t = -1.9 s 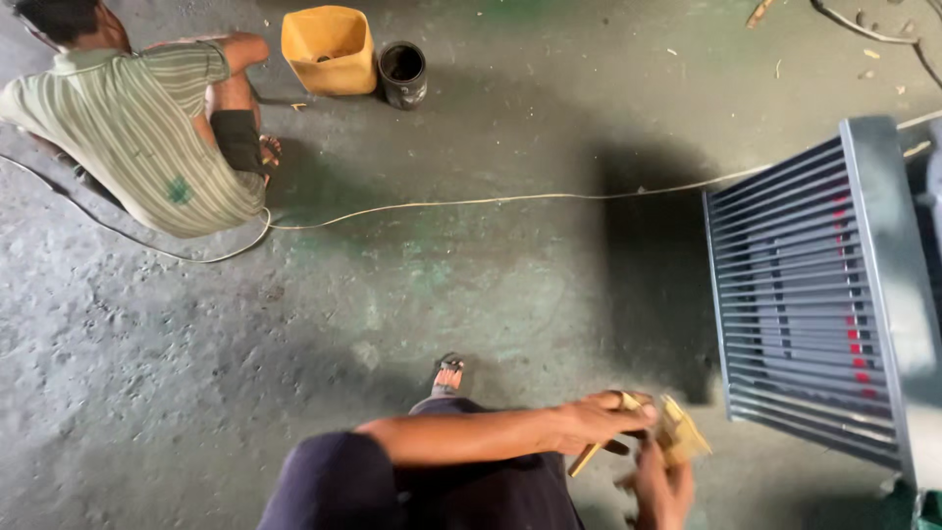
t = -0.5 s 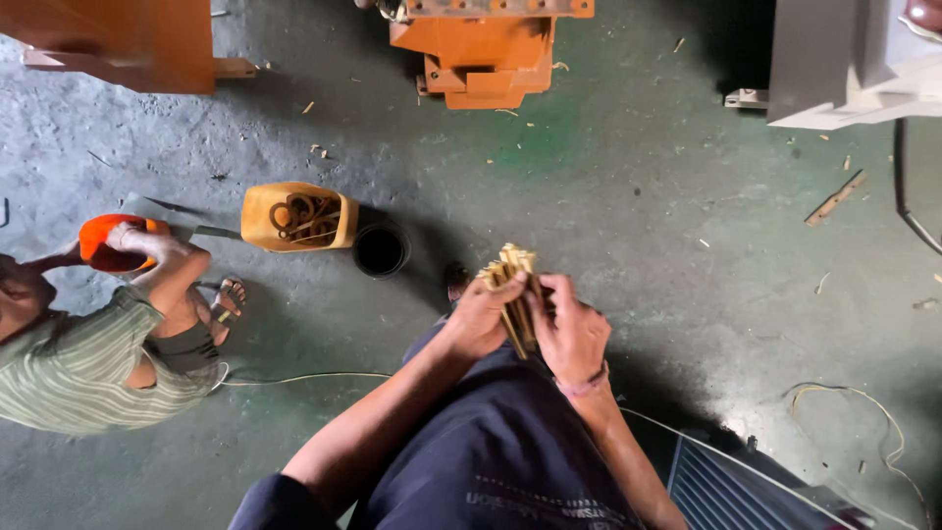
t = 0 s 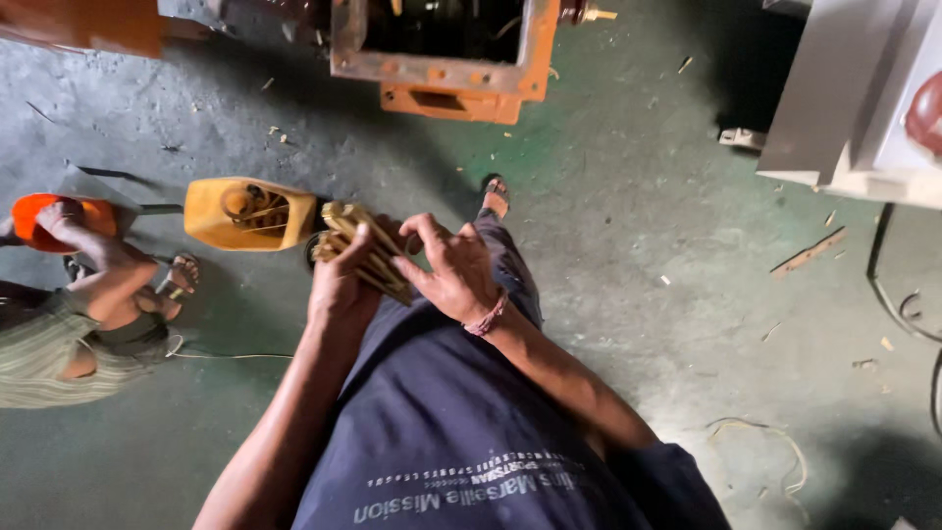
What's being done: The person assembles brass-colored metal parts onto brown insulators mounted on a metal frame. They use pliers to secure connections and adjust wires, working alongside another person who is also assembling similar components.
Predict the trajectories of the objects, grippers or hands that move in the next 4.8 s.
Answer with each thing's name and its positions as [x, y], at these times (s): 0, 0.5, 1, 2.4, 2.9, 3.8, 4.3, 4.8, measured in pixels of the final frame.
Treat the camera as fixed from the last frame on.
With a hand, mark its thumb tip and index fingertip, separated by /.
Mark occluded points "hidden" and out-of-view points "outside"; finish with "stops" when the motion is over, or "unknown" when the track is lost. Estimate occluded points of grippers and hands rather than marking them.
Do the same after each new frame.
bundle of brass rods: [362, 247] [344, 213] [265, 143] [63, 84] outside outside outside outside
left hand: [362, 227]/[373, 220] [336, 189]/[348, 181] [271, 126]/[276, 115] [58, 60]/[64, 57] outside outside outside outside
right hand: [394, 257]/[405, 229] [390, 213]/[395, 205] [315, 154]/[341, 171] outside outside outside outside outside

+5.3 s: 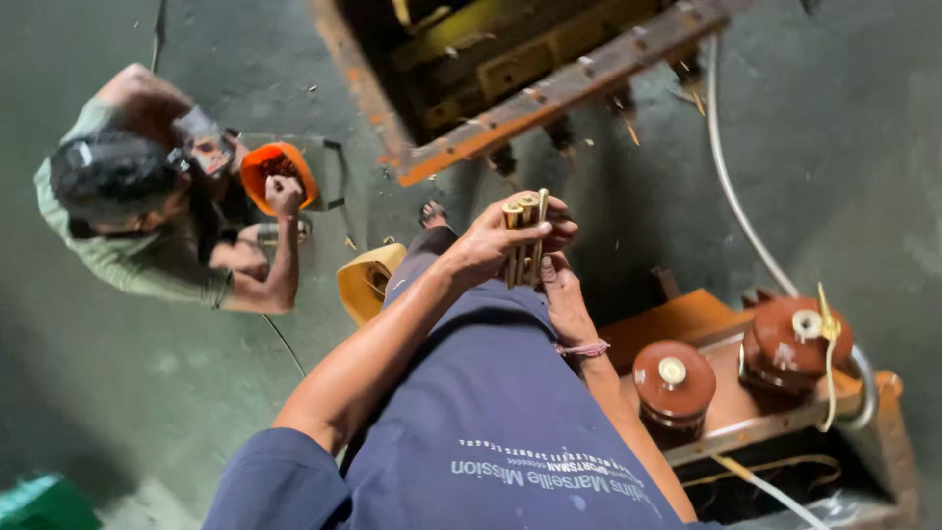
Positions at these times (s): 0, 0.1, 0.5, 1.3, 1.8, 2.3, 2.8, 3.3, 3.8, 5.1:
bundle of brass rods: [524, 238] [500, 226] [416, 194] [328, 138] [199, 7] outside outside outside outside hidden
left hand: [544, 227]/[560, 209] [517, 216]/[532, 193] [410, 171]/[434, 151] [329, 101]/[343, 98] outside outside outside outside outside outside
right hand: [547, 259]/[528, 250] [515, 255]/[506, 245] [442, 230]/[443, 229] outside outside outside outside outside outside outside

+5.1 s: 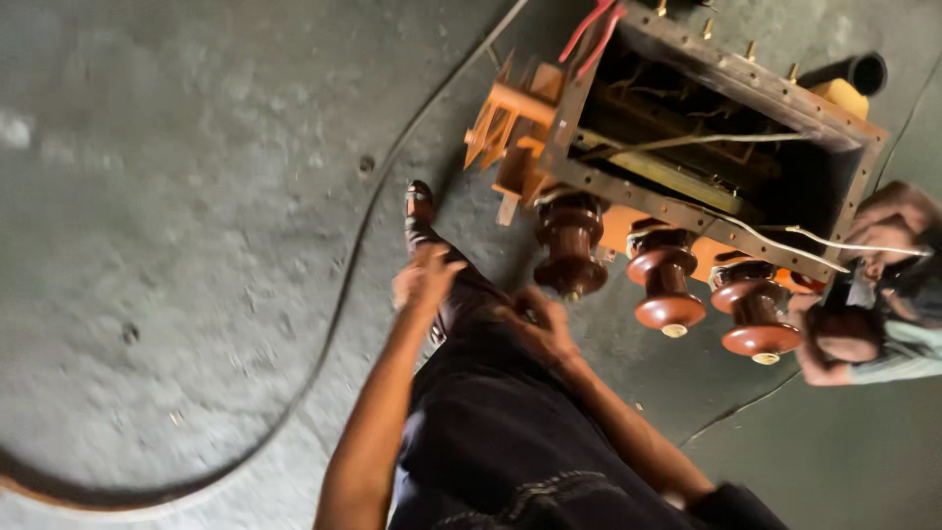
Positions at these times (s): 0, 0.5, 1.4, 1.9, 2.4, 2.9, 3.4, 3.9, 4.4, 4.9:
left hand: [475, 255]/[449, 235] [267, 188]/[267, 195] outside outside outside outside outside outside outside outside
right hand: [501, 311]/[514, 308] [413, 65]/[428, 74] outside outside outside outside outside outside outside outside

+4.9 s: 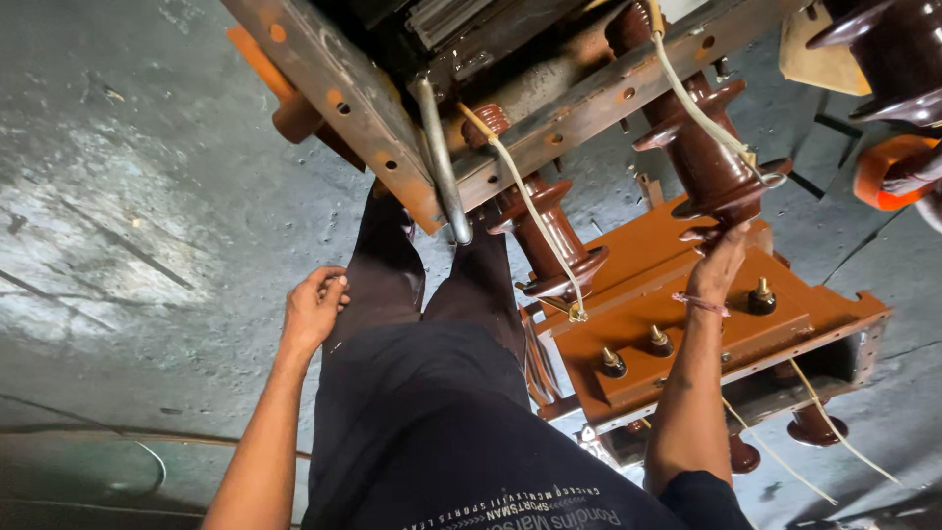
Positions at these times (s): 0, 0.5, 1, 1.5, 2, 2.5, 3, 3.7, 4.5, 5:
brass terminal rod: [732, 228] [722, 218] [749, 235] [775, 324] [723, 403] [635, 418] [589, 430] [576, 407] [560, 459] [541, 466]
left hand: [341, 281]/[345, 272] [331, 264]/[337, 256] [713, 246]/[754, 230] [751, 312]/[785, 298] [736, 380]/[733, 369] [636, 383]/[629, 370] [581, 381]/[572, 376] [570, 402]/[571, 386] [559, 426]/[554, 412] [531, 436]/[526, 425]
right hand: [754, 221]/[721, 208] [726, 215]/[724, 217] [705, 210]/[721, 204] [752, 331]/[721, 297] [694, 375]/[639, 368] [605, 390]/[596, 368] [586, 406]/[571, 400] [586, 365]/[562, 368] [555, 417]/[546, 408] [541, 431]/[526, 416]

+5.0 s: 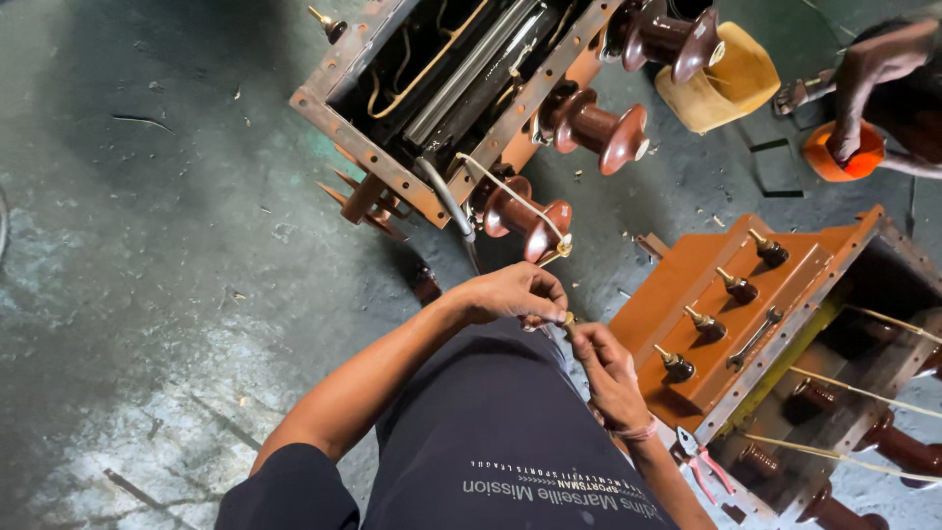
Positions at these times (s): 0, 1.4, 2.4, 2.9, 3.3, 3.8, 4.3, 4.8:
brass terminal rod: [575, 330] [546, 346] [537, 341] [550, 304] [537, 245] [511, 81] [511, 81] [521, 83]
small brass bolt: hidden [527, 324] [519, 312] [519, 299] [513, 237] [464, 103] [466, 92] [493, 69]
left hand: [561, 317]/[557, 318] [524, 320]/[522, 321] [515, 310]/[512, 310] [514, 295]/[522, 294] [501, 233]/[514, 232] [457, 103]/[462, 96] [459, 90]/[461, 83] [489, 68]/[488, 65]
right hand: [580, 336]/[568, 342] [545, 345]/[547, 361] [530, 345]/[545, 354] [521, 307]/[526, 298] [528, 246]/[522, 242] [504, 77]/[486, 68] [498, 82]/[488, 86] [502, 86]/[496, 87]

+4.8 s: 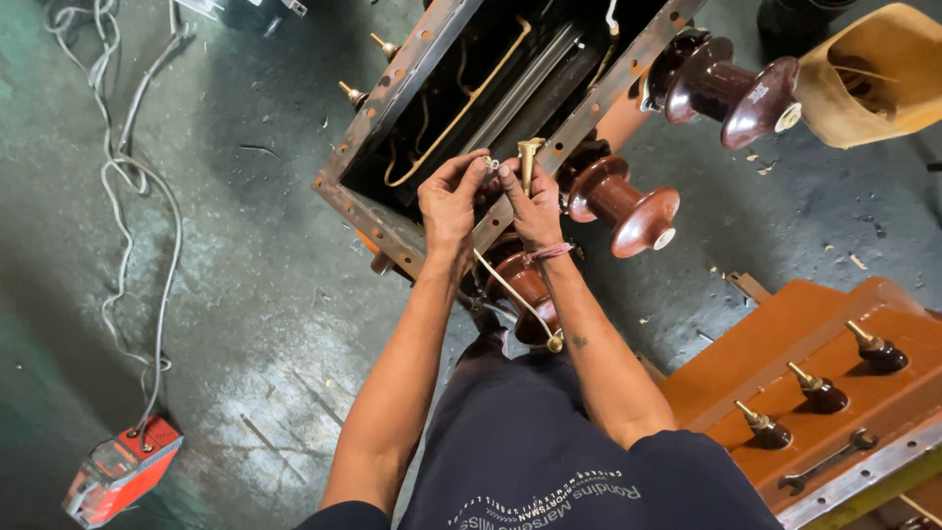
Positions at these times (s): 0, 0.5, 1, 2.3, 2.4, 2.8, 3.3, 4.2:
brass terminal rod: [527, 165] [533, 177] [589, 250] [594, 242] [592, 244] [593, 246] [599, 257] [618, 240]
white sleeved lead wire with ring lug: [511, 159] [522, 156] [530, 171] [533, 183] [534, 183] [530, 185] [530, 183] [531, 172]
small brass bolt: [487, 160] [508, 174] [550, 200] hidden hidden hidden hidden hidden
left hand: [481, 162]/[485, 155] [505, 181]/[511, 170] [543, 201]/[551, 194] [564, 228]/[572, 216] [565, 230]/[573, 220] [568, 237]/[575, 227] [569, 240]/[574, 227] [588, 201]/[592, 194]
right hand: [502, 172]/[501, 169] [517, 183]/[514, 177] [593, 256]/[594, 250] [605, 258]/[605, 251] [602, 259]/[603, 252] [606, 259]/[598, 256] [599, 265]/[604, 255] [626, 214]/[611, 239]

